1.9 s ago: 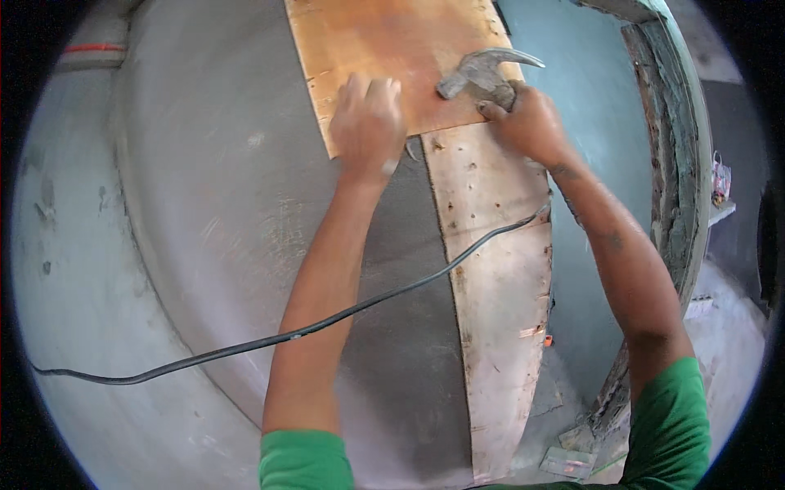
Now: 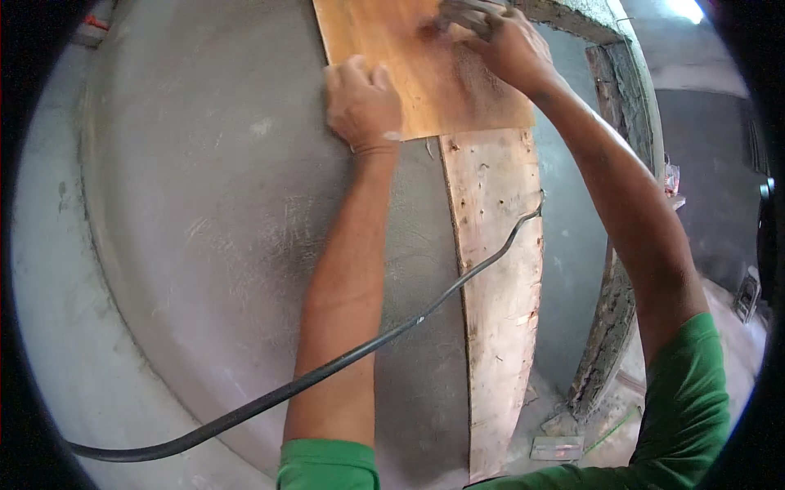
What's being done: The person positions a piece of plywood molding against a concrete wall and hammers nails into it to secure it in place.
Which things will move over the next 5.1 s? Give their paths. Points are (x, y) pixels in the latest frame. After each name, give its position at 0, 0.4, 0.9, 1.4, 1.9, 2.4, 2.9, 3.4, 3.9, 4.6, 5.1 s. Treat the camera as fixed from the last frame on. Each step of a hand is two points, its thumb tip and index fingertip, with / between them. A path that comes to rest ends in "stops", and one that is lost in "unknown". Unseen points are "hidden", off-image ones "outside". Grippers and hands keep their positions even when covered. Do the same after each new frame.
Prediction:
orange-brown plywood panel: (415, 49) (419, 60) (378, 86) (285, 138) (209, 231) (191, 448) outside outside outside outside outside
claw hammer: (488, 24) (528, 97) (548, 103) (511, 111) (544, 129) (586, 432) outside outside outside outside outside
left hand: (380, 64)/(362, 63) (336, 64)/(324, 80) (252, 65)/(269, 92) (169, 160)/(218, 156) (103, 259)/(129, 228) (167, 466)/(181, 467) outside outside outside outside outside
right hand: (467, 35)/(479, 24) (497, 71)/(503, 79) (501, 50)/(501, 54) (440, 73)/(436, 69) (478, 62)/(466, 53) (592, 446)/(589, 432) outside outside outside outside outside

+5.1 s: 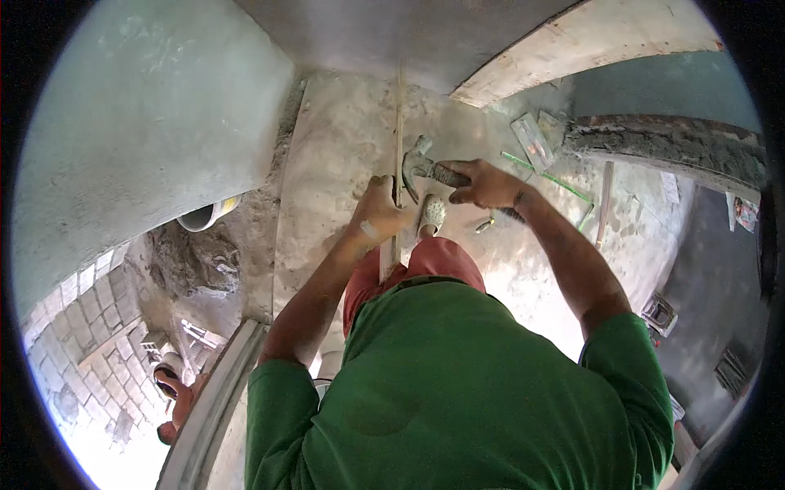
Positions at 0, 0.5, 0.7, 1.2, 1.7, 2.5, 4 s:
orange-brown plywood panel: (397, 165) (401, 170) (378, 155) (281, 70) (266, 21) hidden hidden
claw hammer: (451, 178) (488, 154) (505, 172) (546, 139) (599, 167) (762, 220) hidden
left hand: (408, 208)/(398, 186) (352, 217)/(360, 196) (336, 202)/(344, 178) (193, 207)/(202, 179) (197, 137)/(197, 116) unknown
right hand: (456, 199)/(439, 164) (508, 185)/(483, 159) (490, 182)/(490, 154) (533, 141)/(540, 137) (585, 164)/(585, 166) (757, 195)/(755, 195) unknown

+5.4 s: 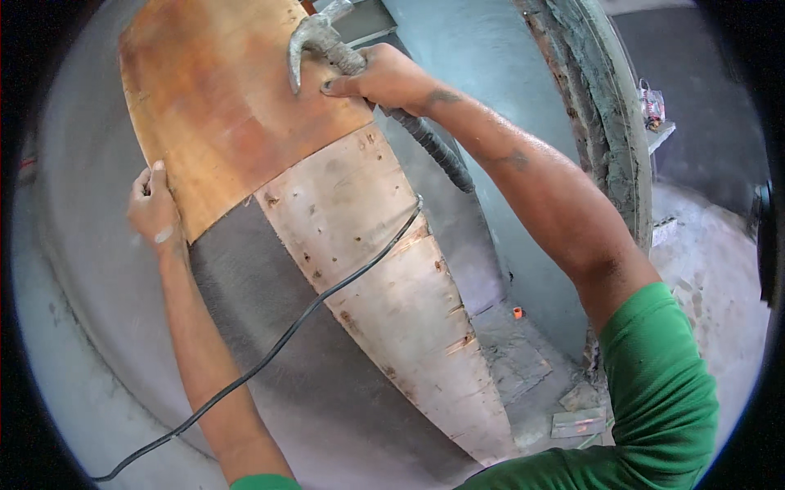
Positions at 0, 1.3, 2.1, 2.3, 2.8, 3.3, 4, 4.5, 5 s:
orange-brown plywood panel: (239, 98) (227, 61) (230, 85) (236, 83) (241, 58) (227, 82) (222, 92) (226, 104) (234, 104)
claw hammer: (374, 86) (407, 82) (585, 408) (586, 355) (527, 164) (392, 105) (347, 114) (353, 105) (472, 128)
small metal nail: hidden hidden (257, 112) (269, 105) (271, 105) (259, 105) hidden hidden hidden
left hand: (159, 163)/(156, 171) (232, 118)/(226, 108) (254, 118)/(253, 112) (268, 113)/(265, 108) (270, 111)/(266, 110) (250, 114)/(251, 109) (261, 124)/(269, 113) (279, 147)/(281, 132) (280, 145)/(263, 114)
right hand: (330, 96)/(346, 89) (363, 81)/(381, 79) (573, 416)/(577, 414) (574, 356)/(576, 352) (520, 169)/(510, 176) (390, 123)/(394, 119) (348, 136)/(356, 117) (353, 124)/(364, 116) (456, 167)/(453, 134)

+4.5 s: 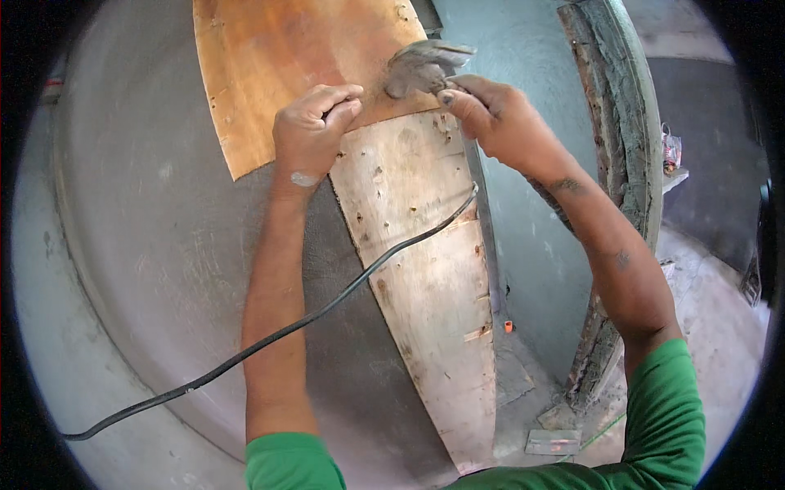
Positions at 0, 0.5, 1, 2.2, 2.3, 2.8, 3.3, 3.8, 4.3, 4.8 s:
claw hammer: (444, 83) (552, 127) (438, 117) (457, 92) (473, 92) (428, 118) (430, 107) (438, 94) (498, 98) (488, 105)
left hand: (354, 106)/(356, 93) (354, 104)/(342, 72) (356, 109)/(340, 77) (324, 93)/(328, 65) (323, 95)/(327, 67) (325, 88)/(325, 60) (325, 92)/(326, 64) (323, 94)/(327, 67) (326, 94)/(328, 66) (328, 89)/(329, 63)
right hand: (445, 99)/(447, 96) (538, 154)/(531, 129) (466, 155)/(460, 100) (478, 144)/(472, 86) (483, 148)/(485, 76) (464, 145)/(462, 84) (452, 148)/(451, 101) (456, 140)/(458, 90) (490, 144)/(494, 88) (476, 153)/(481, 102)

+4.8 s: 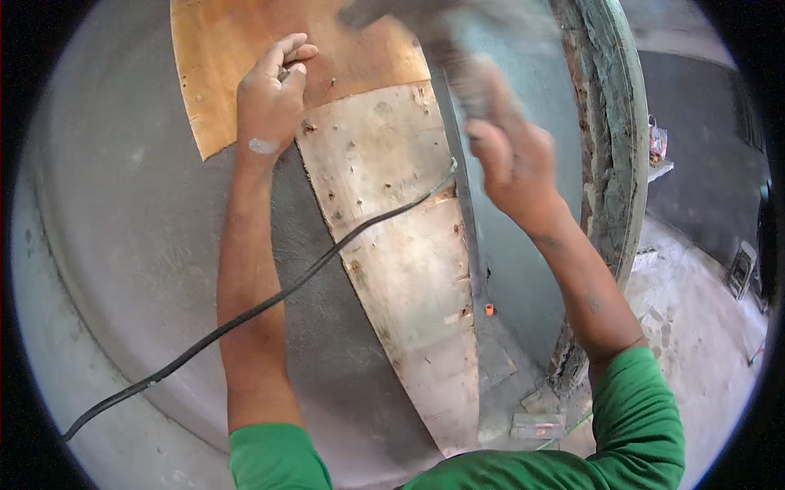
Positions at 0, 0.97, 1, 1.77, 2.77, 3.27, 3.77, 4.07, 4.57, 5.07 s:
claw hammer: (466, 73) (570, 342) (569, 357) (544, 416) hidden outside (622, 460) (632, 460) stops
green tape measure: (580, 420) (580, 420) (580, 420) (580, 420) (580, 420) (580, 420) (580, 420) (580, 420) (629, 396) (653, 384)
left hand: (297, 63)/(300, 37) (171, 60)/(167, 64) (171, 58)/(167, 63) (256, 240)/(252, 220) (448, 473)/(452, 482) (509, 454)/(511, 459) (569, 456)/(567, 463) (583, 445)/(581, 457) (591, 450)/(587, 456) (630, 398)/(637, 409)
right hand: (453, 124)/(459, 71) (569, 350)/(568, 340) (567, 365)/(566, 356) (539, 428)/(544, 429) unknown

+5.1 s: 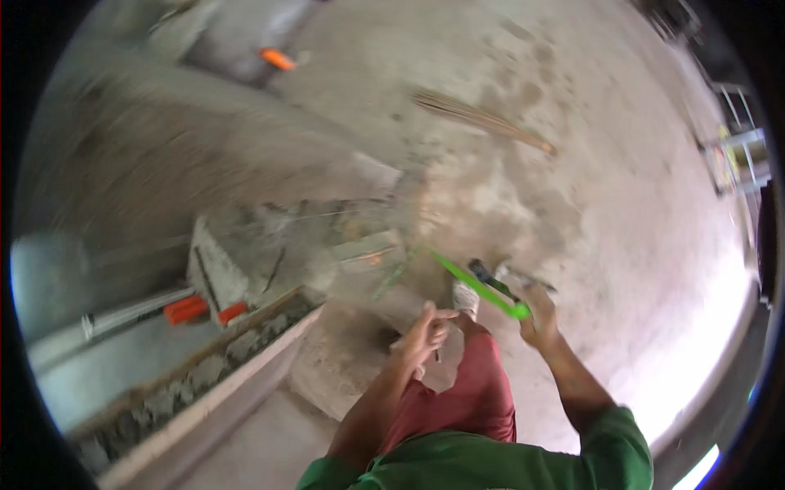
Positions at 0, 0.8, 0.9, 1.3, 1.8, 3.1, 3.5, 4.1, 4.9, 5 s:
green tape measure: (478, 288) (427, 347) (420, 336) (402, 333) (413, 313) hidden hidden hidden hidden hidden
left hand: (429, 307)/(455, 317) (410, 388)/(403, 361) (390, 379)/(379, 358) (346, 414)/(340, 410) (346, 451)/(337, 441) outside outside/(253, 487) (548, 410)/(493, 327) outside/(459, 463) outside/(483, 435)
right hand: (522, 308)/(517, 294) (423, 432)/(403, 418) (417, 428)/(399, 409) (434, 365)/(431, 349) (415, 383)/(400, 368) unknown

